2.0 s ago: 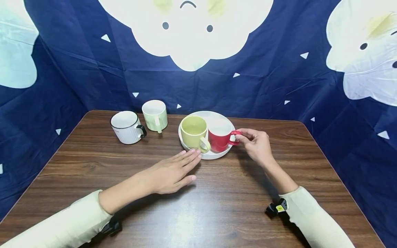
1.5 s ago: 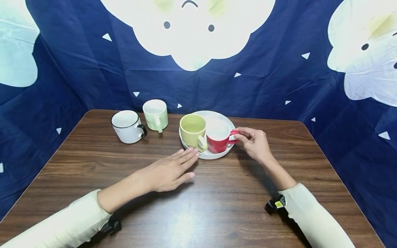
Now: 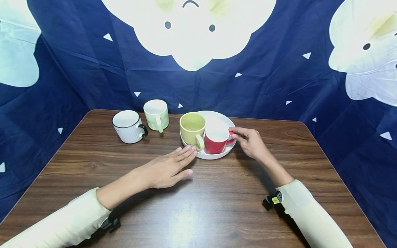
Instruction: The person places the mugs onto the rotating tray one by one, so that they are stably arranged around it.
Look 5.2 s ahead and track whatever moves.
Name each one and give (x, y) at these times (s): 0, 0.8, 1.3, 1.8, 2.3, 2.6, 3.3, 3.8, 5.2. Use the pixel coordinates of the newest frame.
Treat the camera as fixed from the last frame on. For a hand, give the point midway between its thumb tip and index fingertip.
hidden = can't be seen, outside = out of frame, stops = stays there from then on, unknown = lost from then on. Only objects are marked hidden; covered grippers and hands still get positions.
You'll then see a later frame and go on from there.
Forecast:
red mug: (216, 137) (216, 137) (214, 138) (212, 138) (210, 139) (210, 139) (209, 138) (208, 138) hidden
right hand: (225, 133) (227, 133) (235, 132) (236, 137) (234, 139) (231, 139) (232, 142) (232, 144) unknown

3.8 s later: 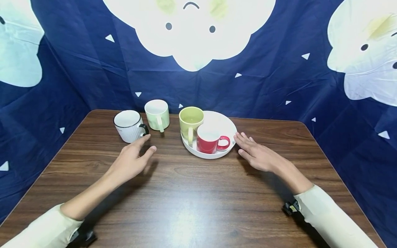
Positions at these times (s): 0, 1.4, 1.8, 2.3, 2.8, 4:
red mug: (208, 138) hidden (202, 137) (201, 136) (200, 136) (197, 134)
olive green mug: (191, 123) hidden (193, 118) (193, 117) (194, 116) (196, 113)
left hand: (147, 140) (142, 136) (141, 137) (137, 141) (134, 140) (133, 145)

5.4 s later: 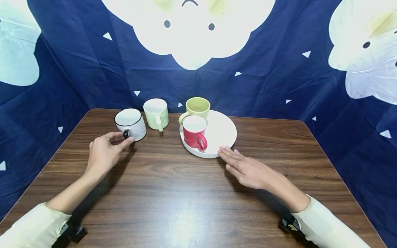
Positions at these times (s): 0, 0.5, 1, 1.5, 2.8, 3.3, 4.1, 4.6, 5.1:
white mug with black rim and handle: (131, 125) (130, 125) (129, 125) (129, 125) (133, 131) (134, 132) (136, 133) (139, 136) (144, 138)
left hand: (121, 135) (118, 134) (116, 134) (116, 131) (110, 133) (111, 134) (111, 136) (114, 138) (118, 139)
right hand: (218, 159) (223, 152) (224, 151) unknown

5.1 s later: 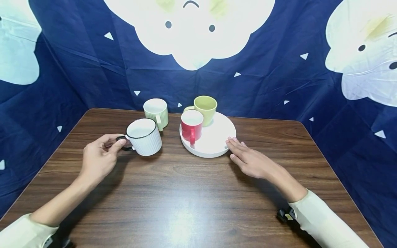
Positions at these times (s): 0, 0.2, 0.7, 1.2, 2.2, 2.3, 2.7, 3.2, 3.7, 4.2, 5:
red mug: (192, 126) (192, 125) (192, 124) hidden hidden (193, 122) (193, 121) (194, 121) (195, 119) (195, 119) (195, 115)
white mug with black rim and handle: (144, 137) (146, 137) (149, 138) (154, 138) (166, 137) (168, 137) (171, 137) (174, 137) (177, 136) (179, 135) (188, 134)
olive green mug: (205, 111) (207, 111) (208, 110) hidden hidden (211, 111) (211, 111) stops
left hand: (119, 138) (121, 139) (124, 139) (129, 140) (141, 138) (142, 137) (147, 137) (150, 137) (153, 136) (154, 135) (166, 134)

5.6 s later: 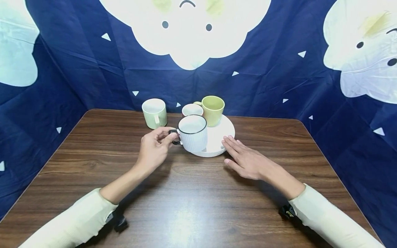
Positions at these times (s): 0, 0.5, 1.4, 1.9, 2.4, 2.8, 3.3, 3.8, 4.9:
left hand: (171, 133) (172, 130) (176, 129) (178, 130) (175, 125) (169, 123) (158, 124) (151, 124) (149, 123)

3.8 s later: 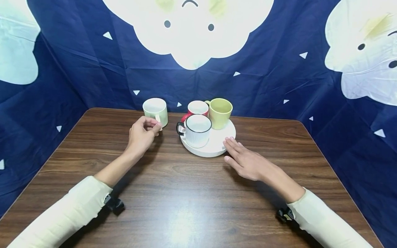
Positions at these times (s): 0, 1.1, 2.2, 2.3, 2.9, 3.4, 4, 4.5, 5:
left hand: (152, 123) (150, 122) (145, 122) stops

